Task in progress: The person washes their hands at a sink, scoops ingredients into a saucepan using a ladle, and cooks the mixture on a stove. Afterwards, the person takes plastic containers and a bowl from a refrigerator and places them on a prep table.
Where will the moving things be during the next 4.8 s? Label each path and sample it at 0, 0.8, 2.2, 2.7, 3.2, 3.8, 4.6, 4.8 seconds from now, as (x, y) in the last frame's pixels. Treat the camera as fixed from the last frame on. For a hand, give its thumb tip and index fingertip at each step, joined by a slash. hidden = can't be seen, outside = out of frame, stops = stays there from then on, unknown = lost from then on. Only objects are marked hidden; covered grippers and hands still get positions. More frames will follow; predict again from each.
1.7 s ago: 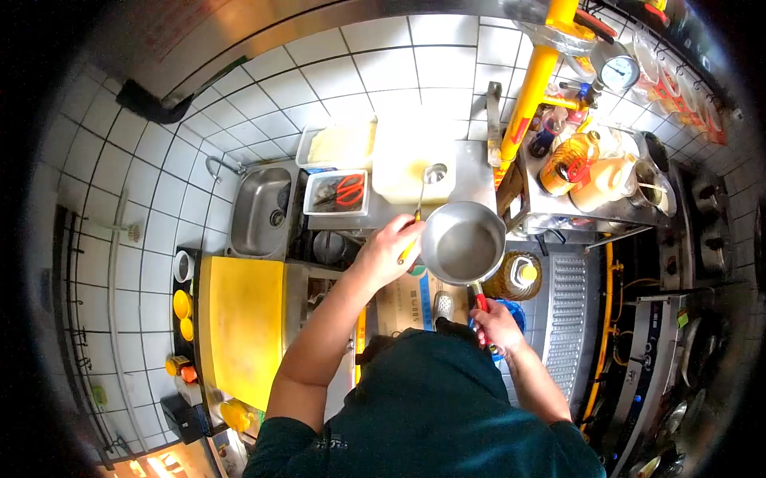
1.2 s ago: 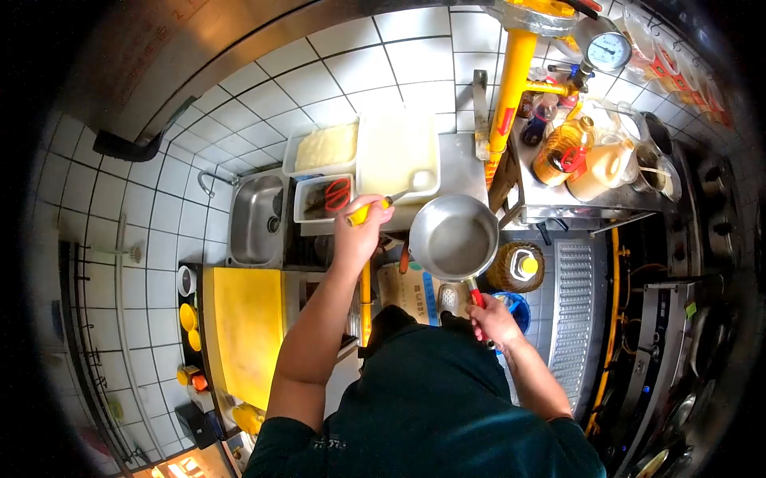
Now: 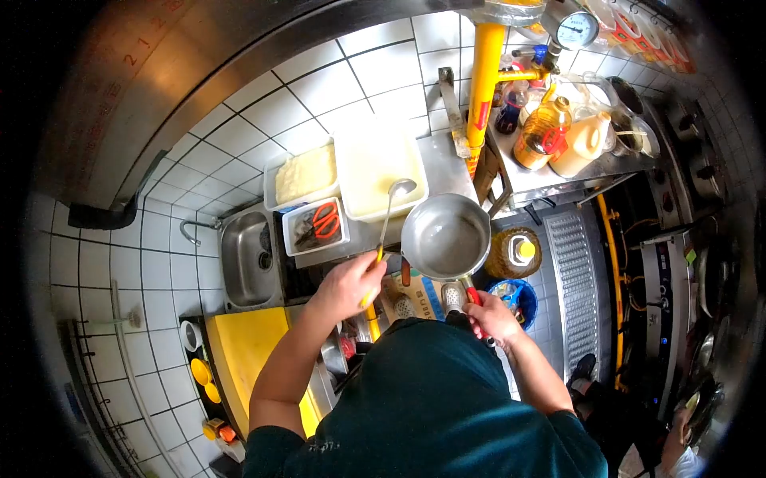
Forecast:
steel saucepan with red handle: (446, 238) (449, 237) (448, 237) (449, 237) (450, 235) (460, 232) (398, 211) (371, 207)
ladle with yellow handle: (384, 234) (373, 245) (392, 235) (370, 230) (391, 220) (404, 246) (268, 211) (266, 206)
left hand: (379, 279)/(382, 267) (345, 266)/(354, 260) (389, 276)/(393, 262) (341, 255)/(347, 246) (385, 248)/(384, 236) (381, 285)/(383, 269) (285, 236)/(278, 221) (282, 226)/(278, 215)
right hand: (464, 306)/(466, 308) (468, 307)/(467, 305) (468, 307)/(469, 306) (470, 308)/(471, 308) (475, 306)/(477, 305) (486, 301)/(482, 297) (423, 297)/(426, 294) (393, 288)/(395, 288)

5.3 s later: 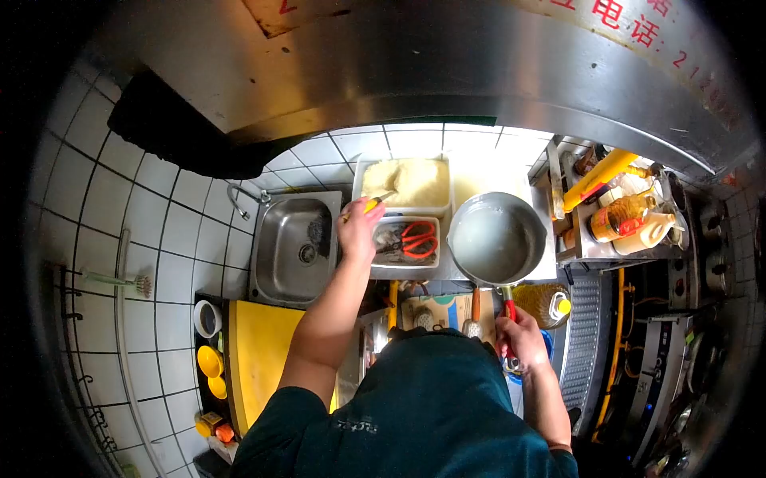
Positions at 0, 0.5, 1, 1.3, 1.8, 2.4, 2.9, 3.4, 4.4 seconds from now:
steel saucepan with red handle: (497, 240) (482, 223) (456, 196) (460, 204) (484, 216) (495, 222) (469, 224) (339, 390) outside
ladle with yellow handle: (378, 201) (358, 187) (431, 249) (416, 255) (397, 199) (375, 196) (459, 288) (358, 441) outside
left hand: (360, 202)/(367, 200) (315, 205)/(327, 201) (404, 300)/(411, 291) (395, 299)/(402, 286) (395, 237)/(399, 223) (337, 212)/(344, 207) (459, 345)/(460, 328) (410, 461)/(395, 452) outside
right hand: (499, 319)/(498, 320) (487, 299)/(486, 300) (463, 271)/(462, 276) (465, 276)/(464, 281) (479, 289)/(480, 295) (494, 296)/(493, 301) (505, 308)/(503, 308) (414, 431)/(416, 428) outside

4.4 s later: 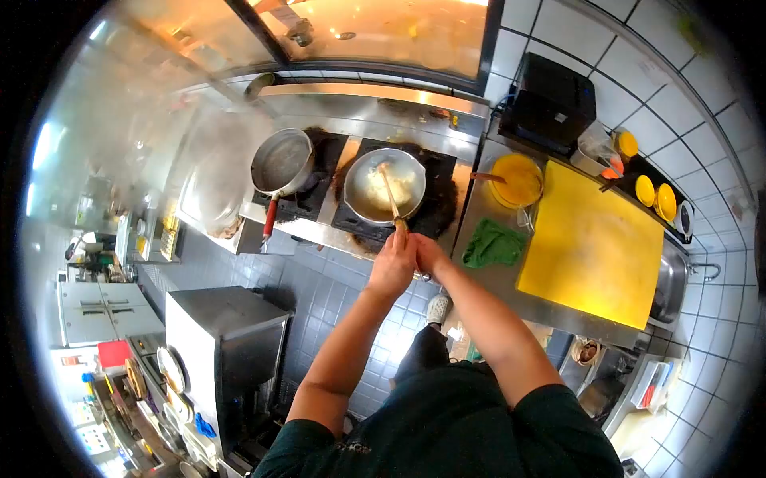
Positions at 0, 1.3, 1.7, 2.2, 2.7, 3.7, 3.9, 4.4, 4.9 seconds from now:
black and blue long-neck gas lighter: hidden outside outside hidden (458, 243) (423, 247) (422, 242) (429, 246) (489, 291)
left hand: (408, 256)/(413, 234) (382, 235)/(398, 241) (355, 269)/(364, 266) (352, 281)/(362, 279) (375, 262)/(368, 256) (378, 270)/(386, 269) stops
right hand: (403, 234)/(394, 244) outside outside outside (454, 269)/(455, 265) (427, 263)/(432, 266) (426, 259)/(431, 263) (431, 266)/(438, 263) (490, 318)/(503, 304)

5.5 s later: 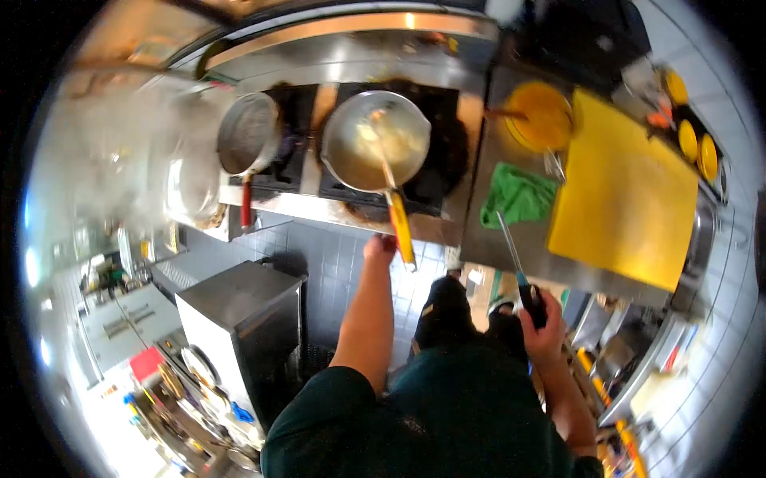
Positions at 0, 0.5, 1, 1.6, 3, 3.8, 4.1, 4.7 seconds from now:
black and blue long-neck gas lighter: (522, 278) (522, 302) (535, 309) (534, 310) hidden hidden hidden hidden
left hand: (381, 233)/(387, 231) (378, 220)/(386, 221) (382, 219)/(390, 219) (379, 220)/(386, 220) (403, 360)/(398, 355) (412, 370)/(404, 370) (363, 375)/(359, 374) (244, 352)/(237, 353)
right hand: (523, 312)/(542, 291) (517, 328)/(536, 311) (529, 334)/(546, 320) (527, 335)/(546, 321) unknown

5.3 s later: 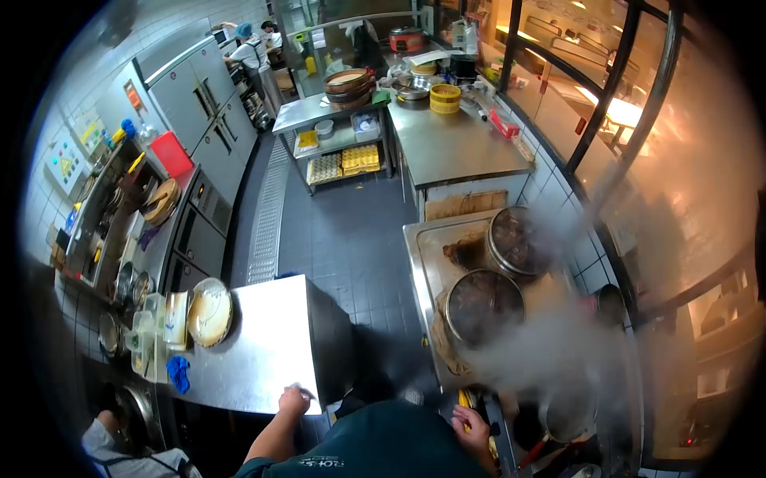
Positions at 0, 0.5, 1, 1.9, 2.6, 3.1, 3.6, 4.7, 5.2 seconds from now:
left hand: (306, 399)/(302, 391) (292, 275)/(288, 276) (289, 265)/(285, 272) (290, 223)/(292, 230) (212, 186)/(211, 189) (200, 205)/(200, 210) (161, 216)/(154, 221) (132, 209)/(127, 213) (161, 193)/(158, 193)
right hand: (453, 420)/(459, 407) (411, 284)/(418, 276) (353, 168)/(353, 163) (296, 122)/(295, 119) (235, 138)/(234, 136) (211, 140)/(209, 140) (195, 148)/(194, 147) (174, 165)/(173, 164) (172, 169)/(170, 168)

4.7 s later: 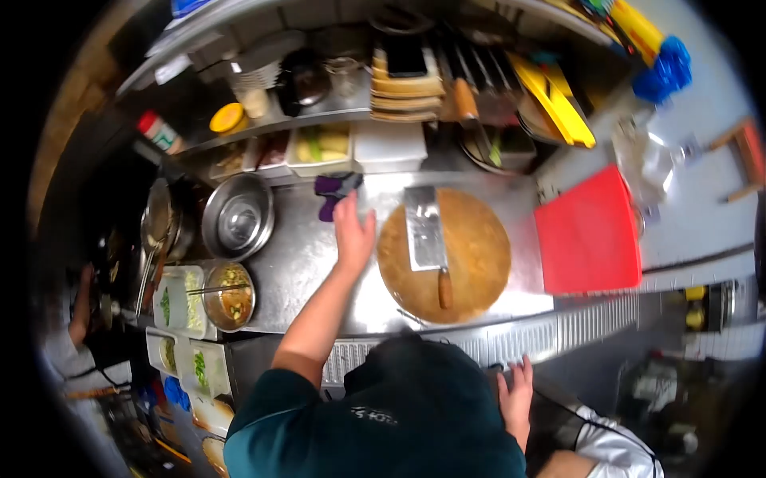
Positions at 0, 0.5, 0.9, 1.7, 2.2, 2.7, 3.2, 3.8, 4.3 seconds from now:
cleaver with wooden handle: (427, 235) (428, 233) (442, 237) (453, 245) stops
grey refrigerator door: (709, 230) (709, 230) (709, 230) (709, 230) (709, 230) (709, 230) (709, 230) (712, 219) (734, 302)
left hand: (372, 212)/(354, 192) (443, 303)/(446, 284) (408, 297)/(418, 275) (490, 338)/(504, 326) (538, 369)/(551, 359) (611, 369)/(620, 361) (701, 289)/(706, 281) (696, 272)/(694, 269) (699, 356)/(704, 352)
right hand: (502, 377)/(511, 366) (492, 368)/(500, 355) (492, 366)/(500, 354) (520, 405)/(532, 397) (567, 436)/(575, 431) (598, 455)/(604, 454) (634, 424)/(637, 425) (666, 389)/(670, 386) (699, 355)/(698, 348)

